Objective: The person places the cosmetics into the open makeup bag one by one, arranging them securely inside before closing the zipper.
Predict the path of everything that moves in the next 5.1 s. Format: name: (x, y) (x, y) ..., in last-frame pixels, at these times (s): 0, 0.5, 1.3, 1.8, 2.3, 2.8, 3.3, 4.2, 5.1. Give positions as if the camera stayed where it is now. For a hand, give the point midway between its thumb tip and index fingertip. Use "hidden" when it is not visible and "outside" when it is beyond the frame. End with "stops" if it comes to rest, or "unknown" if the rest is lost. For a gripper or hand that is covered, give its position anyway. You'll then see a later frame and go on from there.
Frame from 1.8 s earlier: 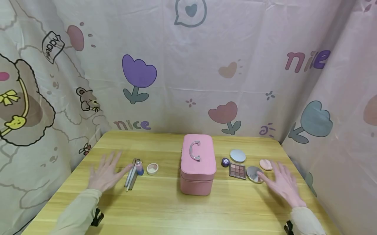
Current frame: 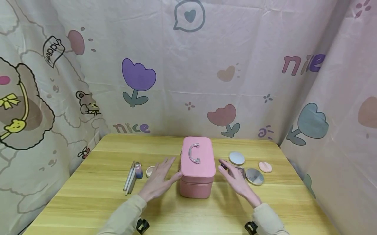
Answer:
pink makeup case with hinged lid: (197, 167) (197, 167) (197, 165) (196, 164) (195, 163) (194, 162) (194, 162) (192, 164) (188, 165)
left hand: (174, 166) (179, 166) (181, 163) (182, 165) (181, 164) (185, 158) (188, 154) (175, 149) (155, 151)
right hand: (217, 165) (211, 166) (211, 163) (210, 159) (207, 156) (203, 153) (199, 150) (210, 164) (211, 167)

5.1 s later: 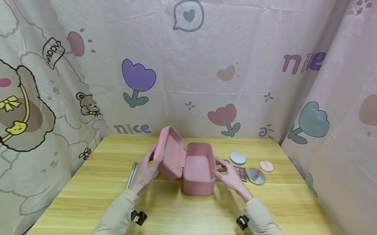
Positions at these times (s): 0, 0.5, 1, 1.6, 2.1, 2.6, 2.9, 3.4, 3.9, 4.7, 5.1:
square eyeshadow palette: (239, 173) (239, 173) (239, 173) (239, 173) (239, 173) (237, 173) (237, 173) (237, 172) (236, 170) (233, 159) (228, 154)
right hand: (211, 166) (213, 167) (221, 165) (231, 169) (233, 174) (232, 174) (232, 174) (233, 174) (232, 171) (228, 161) (223, 155)

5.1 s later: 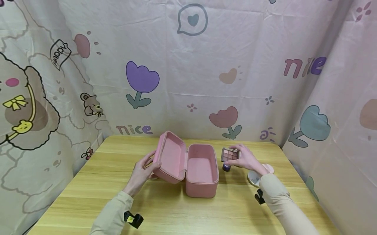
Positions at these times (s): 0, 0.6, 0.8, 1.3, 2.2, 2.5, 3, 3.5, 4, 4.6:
square eyeshadow palette: (230, 155) (219, 149) (215, 149) (206, 149) (199, 152) (198, 152) (197, 166) stops
right hand: (225, 157) (213, 151) (209, 150) (201, 150) (194, 152) (193, 153) (195, 150) (199, 149) (211, 150) (231, 158)

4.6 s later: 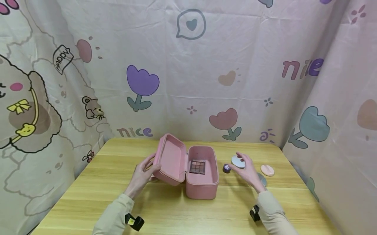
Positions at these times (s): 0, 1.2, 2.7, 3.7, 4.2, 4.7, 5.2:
round mirrored silver compact: (261, 180) (261, 180) (255, 179) (256, 177) (256, 172) (253, 167) (245, 159)
right hand: (231, 160) (262, 177) (255, 183) (255, 183) (254, 175) (253, 170) (244, 161)

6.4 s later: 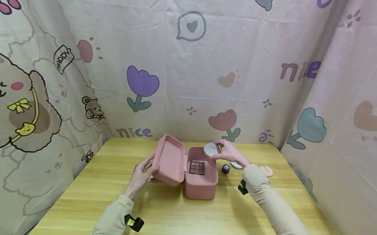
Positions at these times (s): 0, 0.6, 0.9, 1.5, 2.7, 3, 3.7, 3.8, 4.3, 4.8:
round mirrored silver compact: (211, 149) (204, 153) (201, 154) (199, 156) (197, 165) stops
right hand: (210, 152) (202, 156) (199, 159) (197, 162) (205, 148) (213, 146) (231, 146) (233, 148) (237, 156) (235, 164)

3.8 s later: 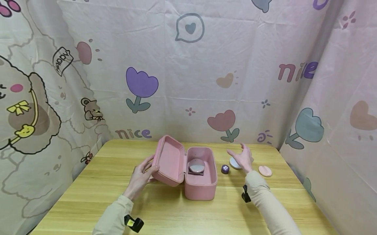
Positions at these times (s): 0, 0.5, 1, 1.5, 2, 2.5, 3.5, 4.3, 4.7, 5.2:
round pale blue-white compact: (235, 163) (235, 163) (237, 162) (236, 162) (236, 161) (236, 159) (231, 153) (222, 148) (214, 148) (205, 155)
right hand: (232, 148) (236, 156) (234, 164) (235, 166) (234, 166) (235, 162) (228, 155) (218, 149) (210, 150) (200, 156)

